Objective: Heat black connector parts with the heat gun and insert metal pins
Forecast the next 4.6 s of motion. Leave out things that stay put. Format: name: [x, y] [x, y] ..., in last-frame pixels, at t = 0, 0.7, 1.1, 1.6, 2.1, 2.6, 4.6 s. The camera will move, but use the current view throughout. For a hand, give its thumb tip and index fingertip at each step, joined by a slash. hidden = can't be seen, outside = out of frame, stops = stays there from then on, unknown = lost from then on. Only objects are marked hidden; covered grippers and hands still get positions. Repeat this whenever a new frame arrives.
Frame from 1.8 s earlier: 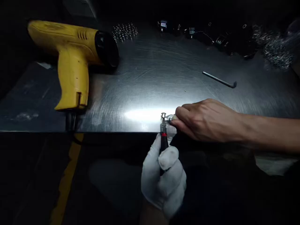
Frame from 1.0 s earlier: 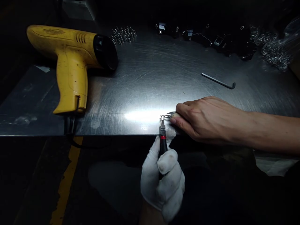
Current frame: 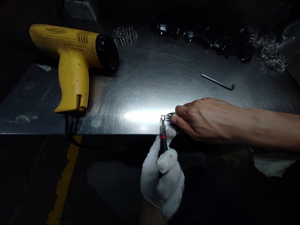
red and black cutting pliers: [163, 137] [163, 138] [163, 138] [163, 138] [169, 140] [169, 141] outside
cream-handled pliers: [173, 116] [174, 116] [174, 116] [172, 115] [183, 113] [178, 116] [253, 90]
small metal pin: [163, 117] [163, 117] [163, 117] [163, 118] [167, 119] [167, 120] outside
left hand: [166, 142]/[159, 169] [165, 140]/[159, 173] [164, 139]/[158, 173] [166, 139]/[157, 174] [161, 139]/[179, 136] [162, 138]/[179, 135] [122, 6]/[111, 34]
right hand: [176, 123]/[187, 125] [175, 121]/[186, 121] [175, 122]/[184, 122] [172, 121]/[181, 119] [180, 116]/[192, 117] [178, 120]/[189, 120] [249, 91]/[244, 84]

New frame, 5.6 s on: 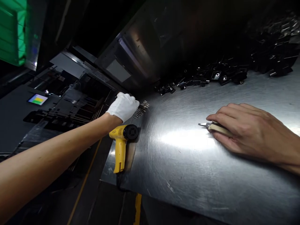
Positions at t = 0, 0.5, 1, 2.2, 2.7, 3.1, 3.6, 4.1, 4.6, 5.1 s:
red and black cutting pliers: hidden hidden hidden hidden [135, 112] [145, 99] [151, 85] [152, 98] [154, 117] [175, 186]
cream-handled pliers: [217, 129] [217, 130] [216, 131] [216, 133] [216, 133] [215, 133] [215, 134] [215, 134] [234, 108] [247, 118]
black connector part: hidden hidden hidden hidden hidden hidden hidden hidden [157, 95] [174, 161]
left hand: [134, 103]/[134, 106] [131, 104]/[132, 105] [133, 108]/[135, 108] [134, 109]/[134, 109] [138, 114]/[135, 113] [144, 104]/[140, 101] [149, 89]/[144, 84] [149, 87]/[146, 87] [161, 120]/[160, 128] [190, 203]/[193, 210]
right hand: [216, 131]/[210, 124] [214, 131]/[209, 123] [214, 133]/[208, 125] [212, 135]/[208, 127] [212, 136]/[206, 127] [212, 135]/[207, 129] [212, 134]/[206, 129] [212, 134]/[207, 130] [228, 107]/[235, 108] [182, 183]/[171, 155]

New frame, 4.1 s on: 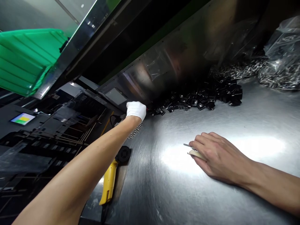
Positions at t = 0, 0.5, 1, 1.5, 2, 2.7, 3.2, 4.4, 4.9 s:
red and black cutting pliers: [145, 122] [145, 140] [161, 210] outside outside [152, 209] [155, 205] [158, 207] outside
cream-handled pliers: [197, 154] [208, 131] [220, 142] stops
black connector part: hidden [148, 120] [159, 183] [137, 224] [148, 201] [154, 196] [160, 193] [163, 199] [129, 223]
left hand: [143, 111]/[141, 111] [152, 143]/[151, 151] outside outside outside [150, 221]/[144, 204] [151, 217]/[148, 209] [152, 213]/[153, 215] outside
right hand: [195, 154]/[191, 151] [205, 130]/[211, 131] [163, 202]/[156, 177] outside/[130, 215] [151, 207]/[146, 190] [154, 202]/[155, 188] [153, 206]/[159, 192] [156, 214]/[164, 204] [157, 199]/[160, 197]

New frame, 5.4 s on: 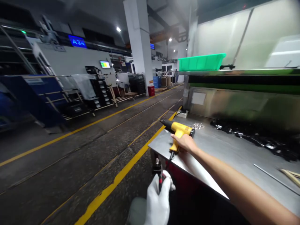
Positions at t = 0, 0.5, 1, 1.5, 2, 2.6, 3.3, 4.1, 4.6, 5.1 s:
yellow heat gun: [180, 130] [210, 131] [272, 156] [263, 156] stops
red and black cutting pliers: [160, 180] [162, 182] [198, 147] [198, 148] [200, 149] [200, 149] [197, 148] stops
black connector part: [157, 167] [159, 170] [197, 138] [197, 140] [201, 143] [202, 142] [200, 143] stops
left hand: [167, 177]/[170, 183] [172, 180]/[177, 188] [207, 151]/[205, 156] [208, 151]/[206, 155] [210, 151]/[208, 155] [210, 150]/[209, 154] [206, 150]/[205, 153] stops
right hand: [173, 138]/[176, 139] [207, 147]/[207, 148] [283, 178]/[265, 168] [274, 177]/[258, 172] [273, 175]/[259, 172] [273, 175]/[259, 173] [275, 175]/[257, 171] [274, 173]/[259, 172] stops

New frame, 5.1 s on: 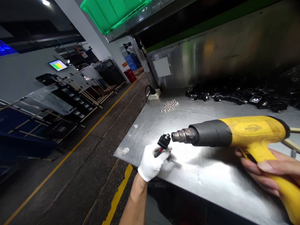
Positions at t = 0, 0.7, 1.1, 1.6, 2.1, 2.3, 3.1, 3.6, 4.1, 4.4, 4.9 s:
left hand: [171, 150]/[171, 152] [171, 150]/[172, 153] [171, 151]/[172, 155] [171, 151]/[172, 156] [171, 151]/[172, 155] [171, 150]/[172, 155] [167, 150]/[170, 151] [161, 149]/[154, 150] [163, 153]/[160, 148] [167, 151]/[164, 160] [168, 151]/[162, 160]
right hand: [262, 166]/[244, 157] [263, 167]/[242, 157] [264, 168]/[241, 157] [265, 168]/[241, 157] [265, 168]/[242, 158] [262, 168]/[242, 158] [264, 164]/[241, 156] [266, 164]/[243, 157] [268, 167]/[244, 158] stops

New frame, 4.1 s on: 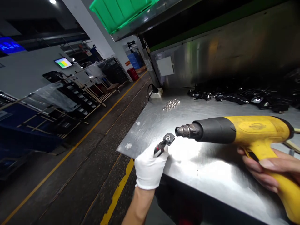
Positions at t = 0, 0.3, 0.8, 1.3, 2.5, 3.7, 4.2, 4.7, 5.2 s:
left hand: [164, 148]/[162, 144] [168, 147]/[165, 155] [169, 146]/[163, 155] [165, 146]/[162, 155] [165, 146]/[160, 156] [167, 148]/[160, 158] [166, 149]/[157, 156] stops
right hand: [264, 163]/[243, 155] [266, 165]/[243, 156] [265, 164]/[243, 156] [260, 164]/[242, 154] [260, 162]/[243, 159] [260, 164]/[244, 160] [258, 162]/[241, 156] [259, 163]/[241, 155] [259, 164]/[242, 158]

